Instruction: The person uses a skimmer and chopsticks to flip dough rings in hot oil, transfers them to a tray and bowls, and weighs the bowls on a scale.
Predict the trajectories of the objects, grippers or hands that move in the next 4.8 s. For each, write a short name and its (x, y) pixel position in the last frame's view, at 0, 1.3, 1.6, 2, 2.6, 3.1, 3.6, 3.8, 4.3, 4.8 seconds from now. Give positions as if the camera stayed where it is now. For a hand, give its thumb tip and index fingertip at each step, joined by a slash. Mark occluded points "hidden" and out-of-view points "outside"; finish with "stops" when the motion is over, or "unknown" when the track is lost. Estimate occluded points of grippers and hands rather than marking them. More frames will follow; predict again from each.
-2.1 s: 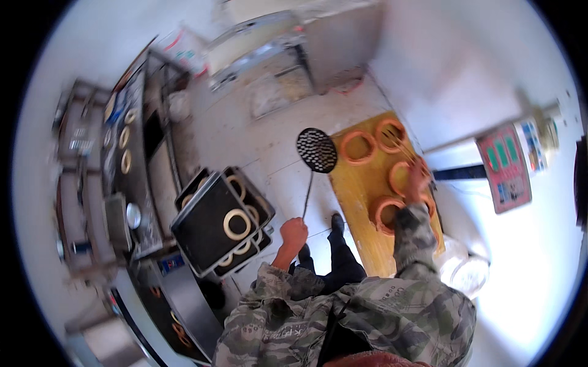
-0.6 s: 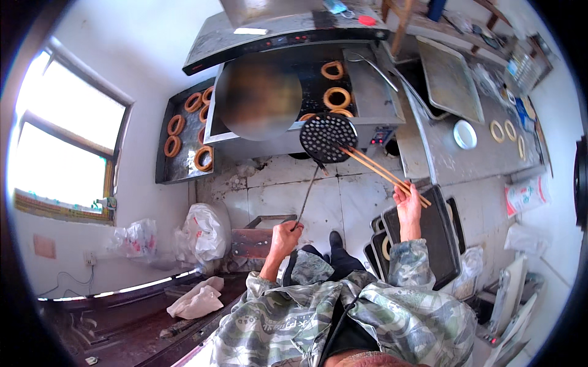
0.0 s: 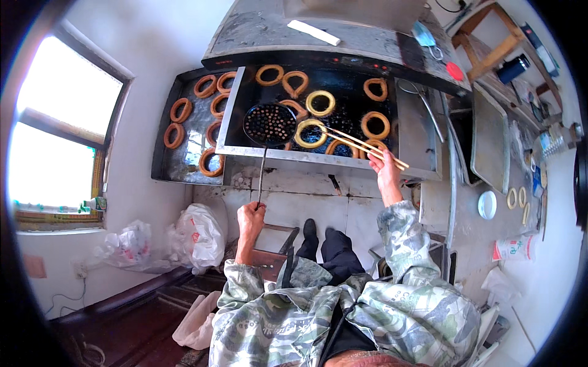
black metal skimmer: (269, 126) (271, 107) (276, 107) (275, 114) (272, 115) (271, 112) (266, 109) (261, 112) (275, 100) (300, 96)
pair of wooden chopsticks: (364, 147) (326, 116) (318, 110) (353, 99) (337, 112) (329, 109) (319, 102) (303, 110) (314, 116) (334, 111)
golden teardrop dough ring: (292, 111) (289, 106) (289, 108) (290, 106) (286, 108) (282, 109) (277, 109) (274, 111) (286, 111) (307, 110)
left hand: (263, 208)/(264, 207) (262, 160)/(261, 162) (269, 165)/(267, 166) (274, 172)/(275, 175) (273, 174)/(274, 177) (271, 165)/(270, 169) (264, 163)/(263, 167) (258, 163)/(255, 167) (263, 154)/(263, 153) (279, 149)/(279, 150)
right hand: (386, 151)/(380, 148) (342, 114)/(337, 114) (331, 105)/(326, 107) (366, 93)/(363, 93) (349, 106)/(346, 107) (335, 104)/(333, 104) (321, 100)/(319, 99) (305, 110)/(304, 108) (315, 112)/(314, 112) (334, 106)/(333, 106)

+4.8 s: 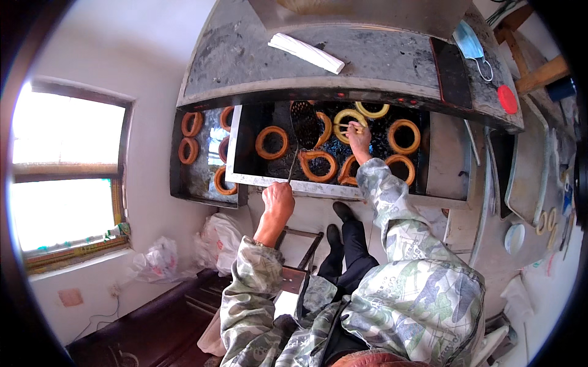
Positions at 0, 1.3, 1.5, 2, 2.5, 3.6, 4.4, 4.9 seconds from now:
black metal skimmer: (304, 124) (281, 152) (293, 155) (300, 153) (315, 153) (309, 146) (302, 145) (330, 130)
pair of wooden chopsticks: (350, 128) (351, 159) (366, 161) (368, 163) (388, 160) (370, 137) (358, 138) (394, 139)
golden teardrop dough ring: (319, 129) (322, 115) (322, 115) (322, 115) (322, 115) (322, 115) (322, 115) hidden
golden dough ring with small tip: (318, 165) (310, 157) (314, 162) (302, 163) stops
pale yellow dough ring: (350, 126) (350, 126) (350, 126) (350, 126) (350, 126) (343, 135) (331, 139) (347, 136)
left hand: (285, 192)/(285, 192) (266, 226)/(265, 226) (272, 230)/(271, 230) (275, 230)/(274, 230) (285, 219)/(283, 218) (287, 211)/(286, 213) (288, 207)/(286, 208) (301, 205)/(298, 204)
right hand: (350, 124)/(349, 123) (374, 154)/(367, 155) (382, 150)/(377, 153) (377, 155)/(374, 156) (398, 153)/(396, 153) (377, 131)/(374, 130) (373, 131)/(367, 132) (408, 136)/(403, 136)

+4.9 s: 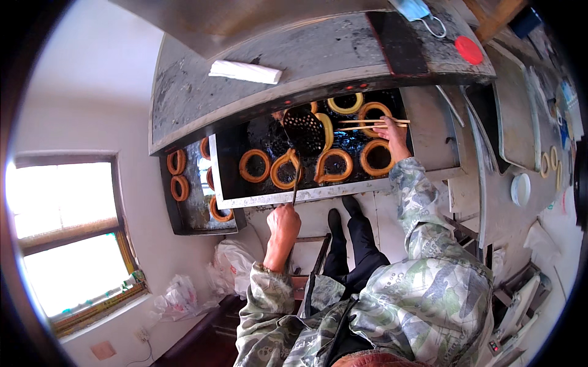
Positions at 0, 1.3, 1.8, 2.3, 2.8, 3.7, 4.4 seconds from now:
black metal skimmer: (303, 132) (307, 135) (301, 134) (322, 114) (348, 111) (326, 103) (344, 101)
pair of wooden chopsticks: (372, 124) (378, 115) (399, 112) (402, 100) (403, 101) (390, 111) (405, 120)
left hand: (293, 213)/(290, 213) (290, 210)/(288, 212) (283, 213)/(282, 212) (295, 189)/(293, 190) (314, 170)/(309, 172) (303, 151)/(299, 151) (308, 160)/(303, 159)
right hand: (385, 117)/(381, 118) (385, 113)/(379, 110) (407, 107)/(402, 107) (400, 89)/(395, 89) (400, 90)/(400, 91) (403, 118)/(396, 113) (413, 119)/(408, 117)

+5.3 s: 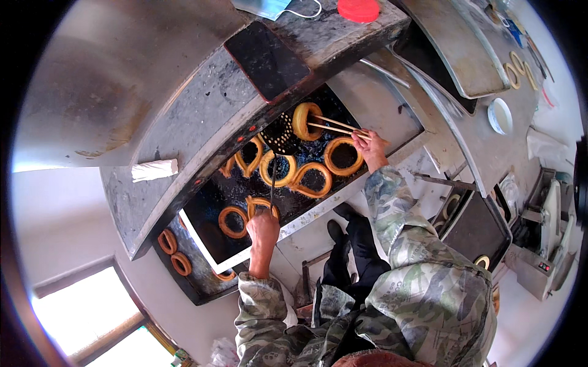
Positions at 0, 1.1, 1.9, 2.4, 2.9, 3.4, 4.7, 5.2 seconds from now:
black metal skimmer: (280, 134) (296, 157) (298, 140) (307, 143) (273, 171) (278, 185) (238, 196) (241, 202)
pair of wooden chopsticks: (342, 128) (370, 153) (371, 145) (388, 150) (347, 171) (342, 167) (298, 170) (297, 174)
round golden dough ring: (307, 121) (285, 114) stops
round golden-brown dough ring: (344, 156) (344, 156) (323, 139) (319, 128) stops
golden-brown pointed dough ring: (311, 180) (311, 180) (311, 180) (311, 180) (311, 180) (320, 175) (320, 155) (320, 155)
left hand: (271, 214)/(269, 215) (278, 238)/(277, 238) (268, 235)/(268, 235) (279, 231)/(278, 230) (264, 252)/(264, 248) (266, 251)/(265, 249) (252, 274)/(250, 273) (258, 274)/(257, 273)
right hand: (370, 129)/(363, 129) (377, 145)/(374, 145) (396, 144)/(388, 142) (397, 144)/(391, 143) (346, 164)/(345, 164) (351, 157)/(347, 158) (297, 164)/(296, 165) (298, 164)/(297, 165)

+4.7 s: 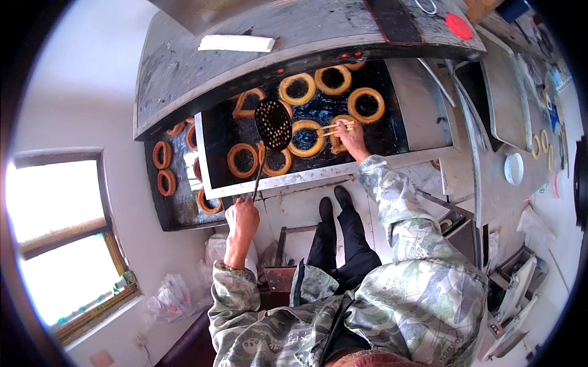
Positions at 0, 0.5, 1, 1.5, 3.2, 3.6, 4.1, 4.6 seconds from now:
black metal skimmer: (273, 125) (270, 133) (274, 144) (286, 136) (266, 137) (323, 110) (413, 108) (409, 102)
pair of wooden chopsticks: (335, 128) (331, 132) (336, 137) (360, 136) (378, 135) (424, 145) (429, 152) (418, 139)
pale yellow dough ring: (305, 139) (305, 139) (309, 141) (309, 143) (321, 147) stops
left hand: (251, 208)/(249, 206) (255, 211)/(254, 210) (260, 215)/(258, 214) (264, 223)/(263, 222) (273, 228)/(273, 225) (308, 209)/(308, 206) (384, 184)/(383, 183) (392, 184)/(388, 181)
right hand: (338, 122)/(335, 123) (336, 124)/(334, 125) (348, 127)/(343, 129) (381, 126)/(374, 127) (399, 136)/(393, 134) (436, 155)/(432, 147) (419, 170)/(422, 161) (416, 182)/(421, 171)

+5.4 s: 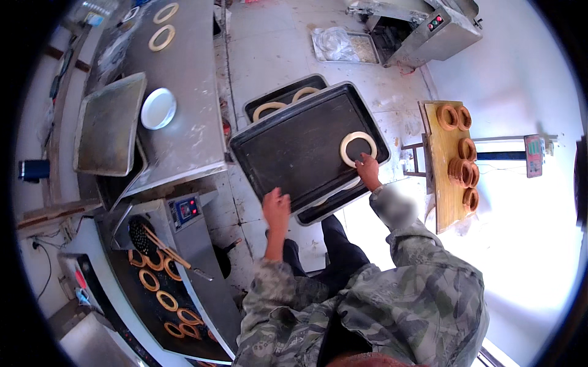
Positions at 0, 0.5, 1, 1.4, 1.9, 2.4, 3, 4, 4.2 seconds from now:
raw white dough ring: (358, 150) (361, 146) (363, 144) (218, 275) (177, 347) (170, 316) (166, 306) hidden hidden
left hand: (284, 197)/(278, 190) (347, 152)/(338, 151) (362, 151)/(366, 150) (229, 278)/(238, 250) (187, 328)/(188, 319) (236, 343)/(239, 337) (229, 330)/(232, 325) (212, 255)/(214, 255) (210, 254)/(209, 252)
right hand: (356, 162)/(361, 155) (370, 149)/(374, 145) (362, 149)/(351, 152) (262, 221)/(257, 219) (176, 335)/(180, 330) (172, 307)/(175, 304) (161, 294)/(162, 293) (183, 243)/(173, 249) (184, 244)/(174, 249)

